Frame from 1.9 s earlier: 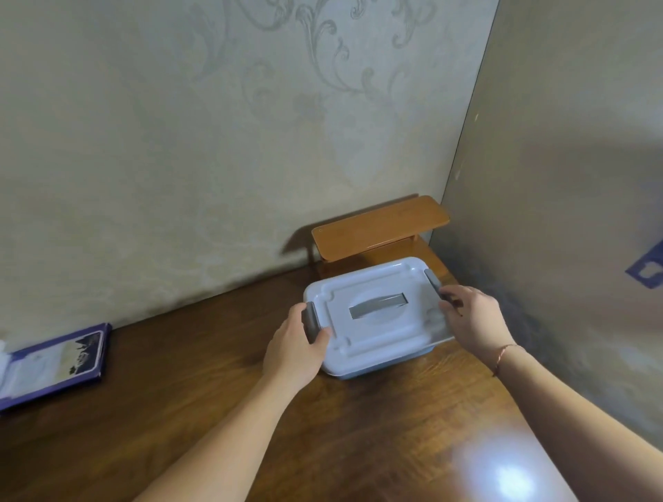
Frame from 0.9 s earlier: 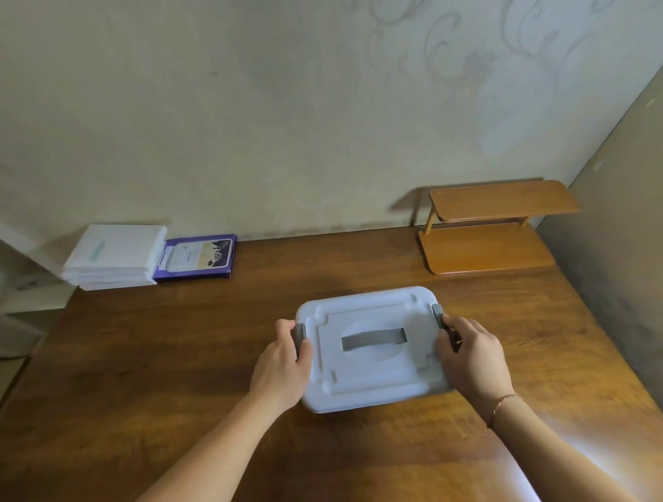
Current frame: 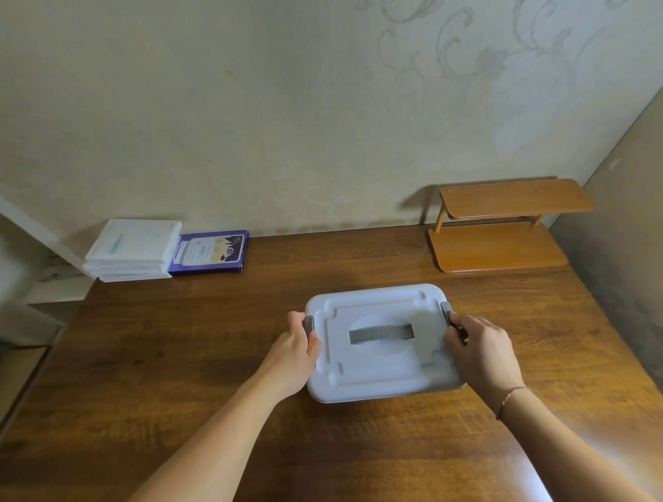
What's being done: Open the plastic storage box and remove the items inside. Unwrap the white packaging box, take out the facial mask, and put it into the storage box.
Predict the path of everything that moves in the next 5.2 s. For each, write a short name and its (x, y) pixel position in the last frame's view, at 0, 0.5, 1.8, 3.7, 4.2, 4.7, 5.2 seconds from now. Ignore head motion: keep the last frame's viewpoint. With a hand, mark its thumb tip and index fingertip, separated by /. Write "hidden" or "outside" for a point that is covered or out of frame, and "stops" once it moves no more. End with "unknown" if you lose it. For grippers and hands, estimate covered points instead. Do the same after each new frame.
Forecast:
blue plastic storage box: (384, 357) (385, 358) (381, 336) hidden (357, 420) (304, 399) (304, 399)
white lid with gray handle: (382, 341) (383, 343) (380, 236) (363, 254) stops
left hand: (318, 332)/(310, 318) (303, 333)/(300, 313) (275, 226)/(294, 235) unknown
right hand: (455, 331)/(452, 333) (459, 330)/(452, 324) (481, 226)/(461, 217) unknown

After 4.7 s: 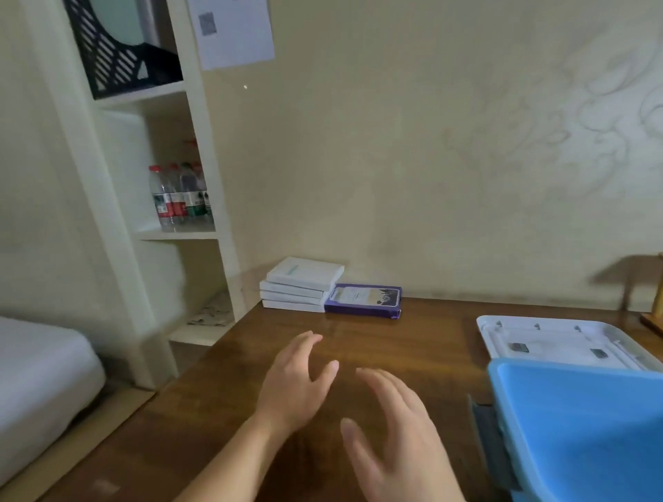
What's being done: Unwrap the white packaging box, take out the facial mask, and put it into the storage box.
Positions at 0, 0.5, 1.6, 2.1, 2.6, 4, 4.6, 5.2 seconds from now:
white facial mask carton: (306, 273) (306, 273) (304, 345) (305, 384) (308, 442) (290, 430) (272, 422) (280, 429)
left hand: (338, 356)/(323, 329) (277, 328)/(262, 318) (265, 343)/(266, 338) unknown
right hand: (331, 414)/(340, 358) (329, 305)/(326, 313) (268, 405)/(272, 406) outside/(311, 371) (325, 374)/(330, 349) (328, 394)/(332, 410) (326, 391)/(333, 410) (319, 391)/(324, 396)

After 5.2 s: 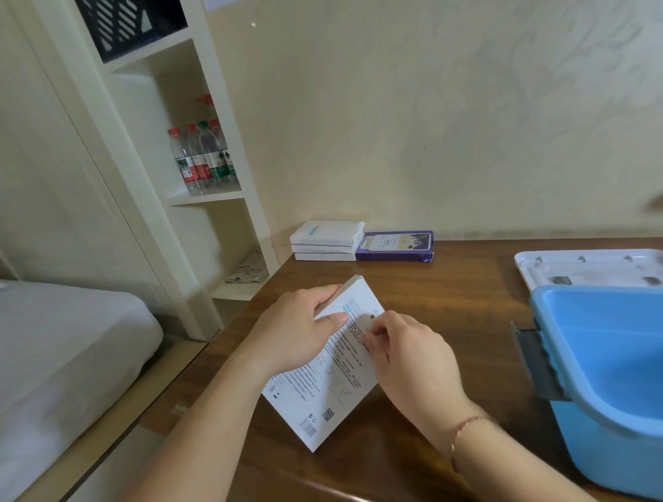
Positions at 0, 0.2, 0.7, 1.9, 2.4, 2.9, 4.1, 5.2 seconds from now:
white facial mask carton: (328, 362) (329, 363) (326, 366) (326, 388) (318, 387) (319, 386) (318, 375) (334, 384)
left hand: (349, 312)/(352, 276) (348, 311)/(352, 276) (345, 312)/(345, 274) (379, 443)/(386, 345) (366, 454)/(381, 340) (363, 449)/(381, 340) (363, 430)/(372, 327) (321, 428)/(323, 365)
right hand: (364, 325)/(369, 331) (365, 328)/(367, 331) (369, 322)/(376, 332) (419, 388)/(419, 391) (370, 362)/(370, 340) (364, 369)/(370, 345) (364, 369)/(360, 368) (385, 400)/(367, 345)

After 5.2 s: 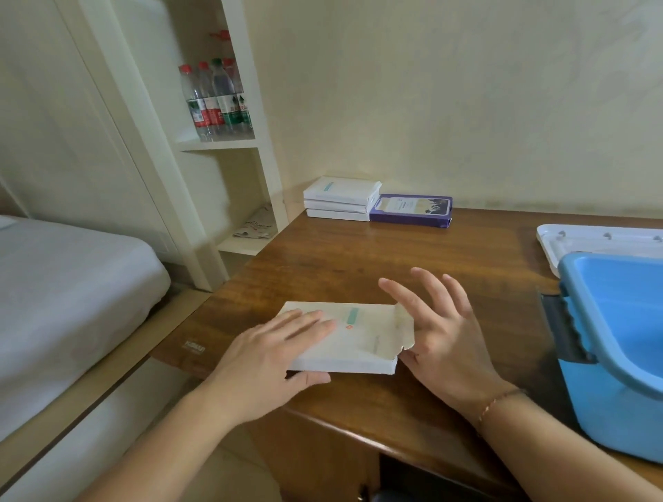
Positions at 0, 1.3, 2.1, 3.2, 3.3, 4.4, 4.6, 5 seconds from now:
white facial mask carton: (342, 335) (334, 328) (324, 322) (324, 322) (324, 322) (324, 322) (326, 322) (316, 323)
white facial mask sachet: hidden (417, 368) (557, 393) outside outside (658, 376) stops
left hand: (330, 371)/(335, 314) (405, 367)/(398, 302) (569, 327)/(584, 313) (625, 285)/(653, 268) (635, 288)/(650, 277) (386, 382)/(391, 314) (377, 371)/(368, 346) (356, 351)/(349, 361)
right hand: (393, 353)/(381, 299) (455, 370)/(464, 352) (661, 337)/outside outside outside unknown

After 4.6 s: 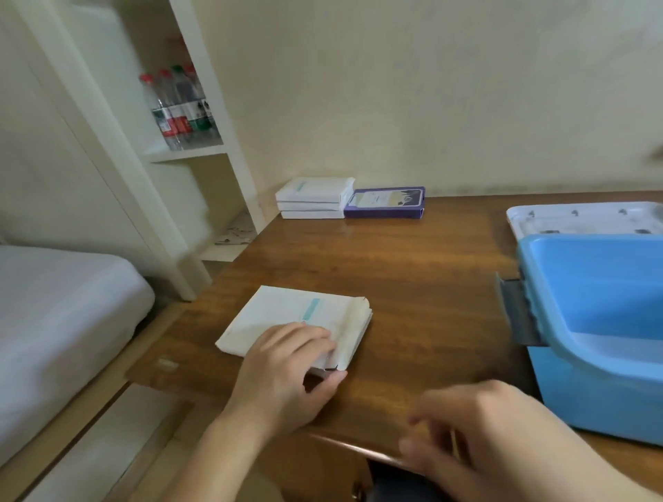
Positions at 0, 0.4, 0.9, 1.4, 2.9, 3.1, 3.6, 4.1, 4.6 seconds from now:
white facial mask carton: (295, 326) (284, 329) (284, 325) (290, 323) (322, 310) (322, 310) (322, 310) (301, 321) (287, 321)
white facial mask sachet: hidden (346, 338) (349, 340) (405, 354) (637, 348) (620, 357) (623, 352) stops
left hand: (347, 372)/(338, 347) (324, 353)/(319, 364) (319, 348)/(320, 352) (339, 358)/(335, 326) (609, 229)/(620, 217) (603, 237)/(611, 225) (529, 253)/(542, 236) (357, 369)/(338, 337) (319, 342)/(316, 346)
right hand: (383, 428)/(391, 406) (351, 337)/(360, 356) (358, 348)/(361, 360) (431, 368)/(427, 368) (652, 332)/(660, 331) (639, 354)/(632, 343) (637, 307)/(612, 281) (377, 416)/(394, 434) (334, 337)/(348, 349)

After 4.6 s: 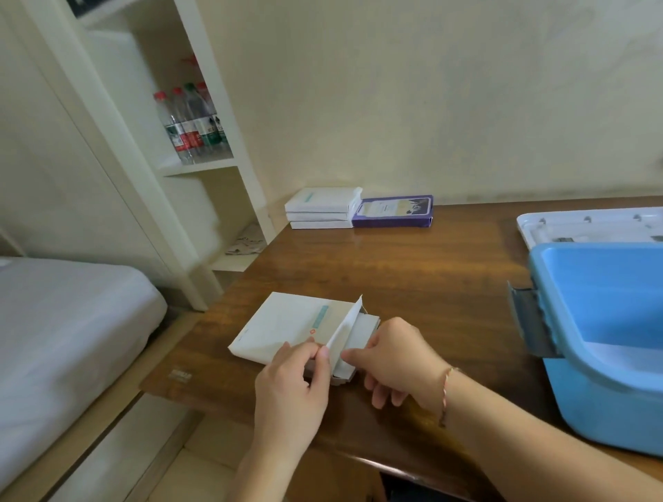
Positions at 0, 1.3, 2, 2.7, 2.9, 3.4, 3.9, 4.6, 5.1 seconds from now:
white facial mask sachet: (356, 342) (451, 334) (608, 210) outside (662, 362) (645, 373) (632, 360) stops
left hand: (330, 353)/(327, 357) (435, 306)/(438, 273) (540, 212)/(527, 192) (631, 249)/(644, 219) (618, 245)/(631, 226) (606, 255)/(620, 238) (403, 369)/(372, 310) (314, 346)/(311, 375) (312, 343)/(306, 372)
right hand: (345, 348)/(360, 360) (462, 316)/(453, 318) (651, 259)/(638, 226) outside outside outside/(662, 353) (510, 339)/(498, 376) (337, 346)/(357, 361) (354, 352)/(355, 360)

